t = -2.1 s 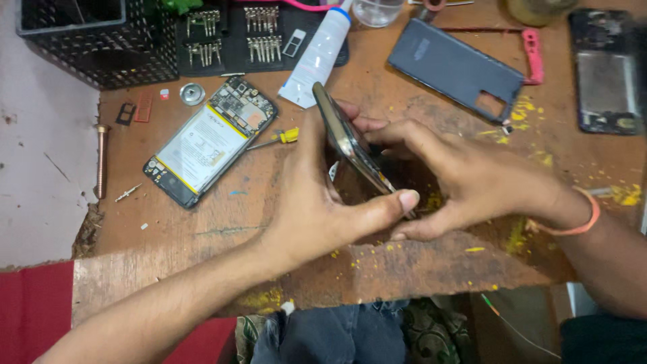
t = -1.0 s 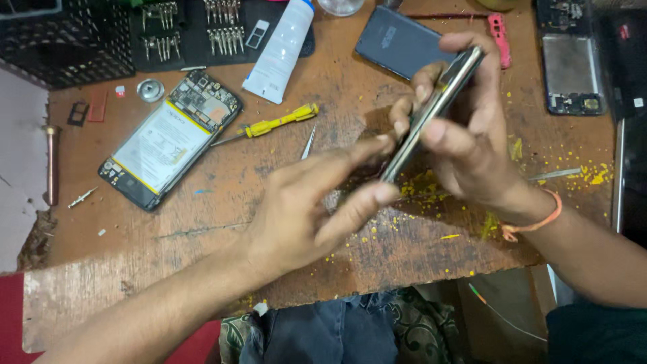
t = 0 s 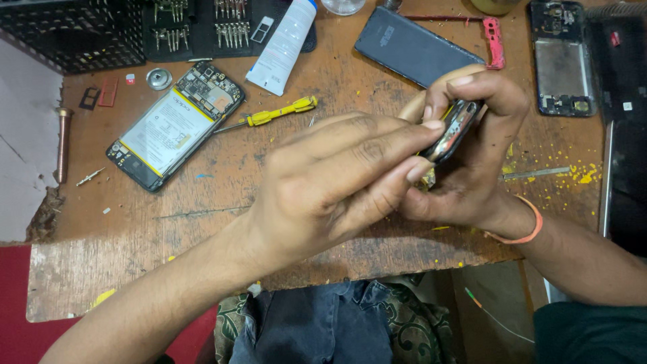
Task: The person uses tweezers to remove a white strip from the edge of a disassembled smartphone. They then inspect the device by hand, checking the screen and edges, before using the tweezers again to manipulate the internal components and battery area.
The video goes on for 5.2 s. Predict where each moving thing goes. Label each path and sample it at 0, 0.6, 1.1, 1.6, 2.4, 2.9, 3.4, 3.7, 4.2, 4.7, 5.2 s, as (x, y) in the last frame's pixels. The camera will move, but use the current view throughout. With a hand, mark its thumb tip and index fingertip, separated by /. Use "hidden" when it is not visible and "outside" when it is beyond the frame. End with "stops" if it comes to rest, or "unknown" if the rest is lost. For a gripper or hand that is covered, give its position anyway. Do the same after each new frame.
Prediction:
smartphone with black screen and exposed battery: (451, 134) (456, 133) (467, 125) (459, 131) (434, 127) (429, 121) (437, 118) (414, 75) (368, 149) (363, 150) (361, 169)
phone back frame with metallic rim: (450, 133) (456, 129) (467, 121) (459, 127) (432, 126) (427, 120) (437, 121) (409, 71) (371, 88) (370, 86) (373, 104)
left hand: (417, 166)/(426, 133) (423, 158)/(431, 118) (423, 159)/(438, 115) (387, 176)/(416, 126) (372, 191)/(391, 128) (378, 197)/(394, 143) (392, 193)/(385, 147) (348, 110)/(345, 85) (330, 96)/(341, 90) (323, 100)/(338, 88) (334, 110)/(346, 105)
right hand: (393, 179)/(459, 92) (391, 170)/(470, 96) (405, 159)/(489, 83) (426, 184)/(491, 89) (476, 86)/(494, 63) (479, 75)/(468, 89) (523, 73)/(459, 98) (477, 87)/(429, 89) (413, 157)/(390, 120) (419, 137)/(399, 120) (411, 134)/(392, 107)

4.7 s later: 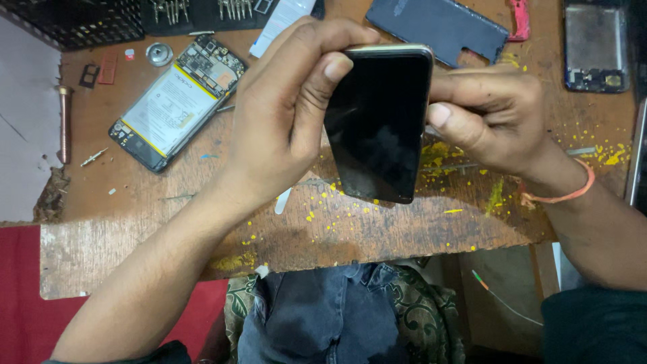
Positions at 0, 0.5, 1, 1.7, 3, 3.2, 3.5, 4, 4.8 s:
smartphone with black screen and exposed battery: (378, 123) (375, 144) (374, 147) (367, 161) (365, 144) (361, 119) (386, 86) (396, 89) (407, 106)
phone back frame with metallic rim: (389, 49) (392, 70) (391, 72) (395, 89) (384, 66) (329, 130) (374, 87) (390, 89) (404, 104)
left hand: (338, 64)/(356, 50) (350, 76)/(362, 71) (358, 77)/(363, 77) (364, 89)/(367, 87) (352, 65)/(356, 58) (334, 32)/(325, 19) (362, 84)/(363, 43) (372, 131)/(383, 86) (375, 146)/(382, 106)
right hand: (439, 109)/(417, 89) (432, 105)/(410, 74) (423, 94)/(401, 86) (431, 97)/(410, 85) (436, 83)/(397, 71) (385, 142)/(377, 51) (383, 107)/(390, 40) (411, 80)/(417, 41) (441, 93)/(436, 50)

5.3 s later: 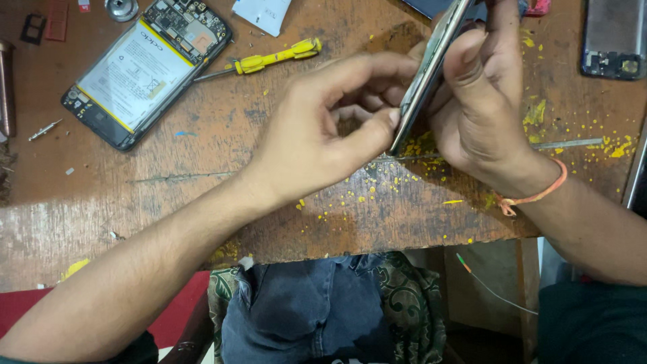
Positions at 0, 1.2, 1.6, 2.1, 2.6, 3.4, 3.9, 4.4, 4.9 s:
smartphone with black screen and exposed battery: (430, 71) (444, 43) (406, 64) (390, 82) outside outside (495, 8) (490, 12) (499, 2)
phone back frame with metallic rim: (426, 69) (426, 44) (385, 57) (358, 93) outside outside (492, 8) (495, 2) outside
left hand: (388, 122)/(406, 73) (391, 136)/outside (370, 104)/outside (358, 38)/outside (415, 99)/(422, 46) (394, 102)/(403, 62) (381, 115)/(418, 51) (411, 124)/(428, 87) (402, 125)/(437, 66)
right hand: (471, 59)/(469, 6) (426, 115)/outside (386, 165)/outside (348, 162)/outside (439, 16)/outside (429, 38)/outside outside outside outside/(454, 3)

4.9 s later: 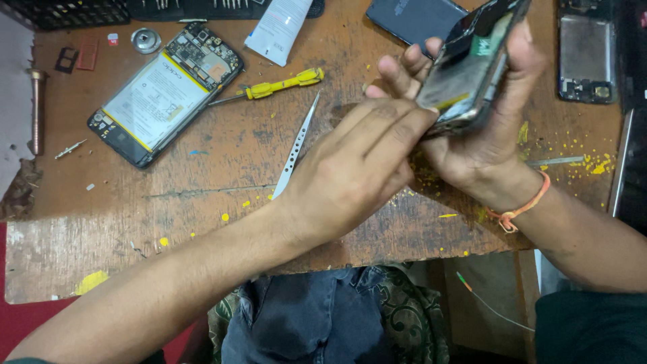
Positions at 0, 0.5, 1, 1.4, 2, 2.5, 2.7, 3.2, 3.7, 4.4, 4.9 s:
smartphone with black screen and exposed battery: (471, 66) (480, 68) (430, 87) (402, 100) (393, 98) (418, 84) (419, 71) (440, 60) (442, 44) (434, 68) (422, 83)
phone back frame with metallic rim: (473, 59) (473, 45) (427, 71) (398, 87) (391, 82) (426, 46) (429, 35) (445, 44) (451, 25) (434, 63) (416, 65)
left hand: (402, 158)/(427, 111) (407, 153)/(437, 123) (421, 165)/(362, 12) (417, 145)/outside (405, 136)/outside (401, 90)/(411, 30) (401, 86)/(419, 28) (413, 96)/(418, 52) (414, 85)/(415, 39) (393, 107)/(401, 59) (376, 98)/(395, 22)
right hand: (542, 45)/(438, 65) (558, 34)/(422, 15) (437, 130)/(391, 24) (399, 171)/(392, 63) (389, 166)/(395, 31) (389, 150)/(443, 12) (385, 146)/(452, 11) (377, 143)/(475, 19) (368, 134)/(479, 13) (394, 109)/(494, 5) (399, 112)/(443, 44)

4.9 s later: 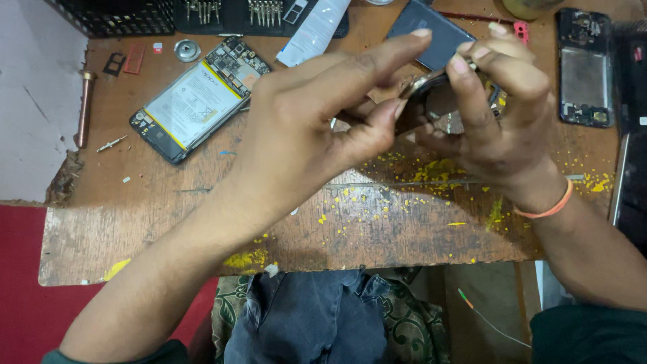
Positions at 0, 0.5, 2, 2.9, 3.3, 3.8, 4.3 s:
smartphone with black screen and exposed battery: (433, 101) (432, 98) (404, 120) (393, 155) (386, 160) (379, 168) (378, 174)
phone back frame with metallic rim: (427, 85) (411, 104) (345, 87) (367, 95) stops
left hand: (391, 112)/(413, 47) (382, 120)/(390, 103) (334, 98)/(353, 77) (363, 158)/(353, 99) (353, 157)/(344, 110) (345, 154)/(336, 118) (344, 159)/(330, 127)
right hand: (408, 127)/(453, 68) (436, 104)/(428, 93) (472, 113)/(363, 105) (421, 179)/(372, 161) (414, 182)/(364, 156) (394, 203)/(365, 144) (393, 210)/(360, 155)

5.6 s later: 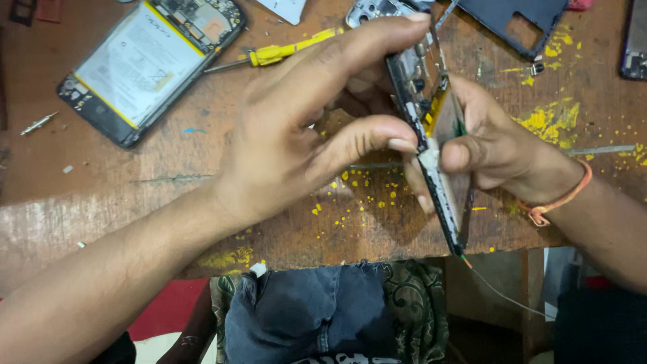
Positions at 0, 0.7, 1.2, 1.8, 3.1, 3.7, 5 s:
smartphone with black screen and exposed battery: (433, 136) (429, 100) (442, 129) (429, 144) (433, 108) (467, 97) (427, 101)
left hand: (399, 136)/(397, 33) (392, 117)/outside (410, 122)/(401, 5) (397, 125)/(388, 42) (381, 88)/(366, 4) (400, 117)/(396, 97) (368, 107)/(361, 96)
right hand: (458, 154)/(395, 106) (437, 153)/(434, 70) (457, 193)/(444, 77) (446, 192)/(430, 84) (451, 120)/(414, 89) (440, 117)/(444, 67) (428, 117)/(443, 55)

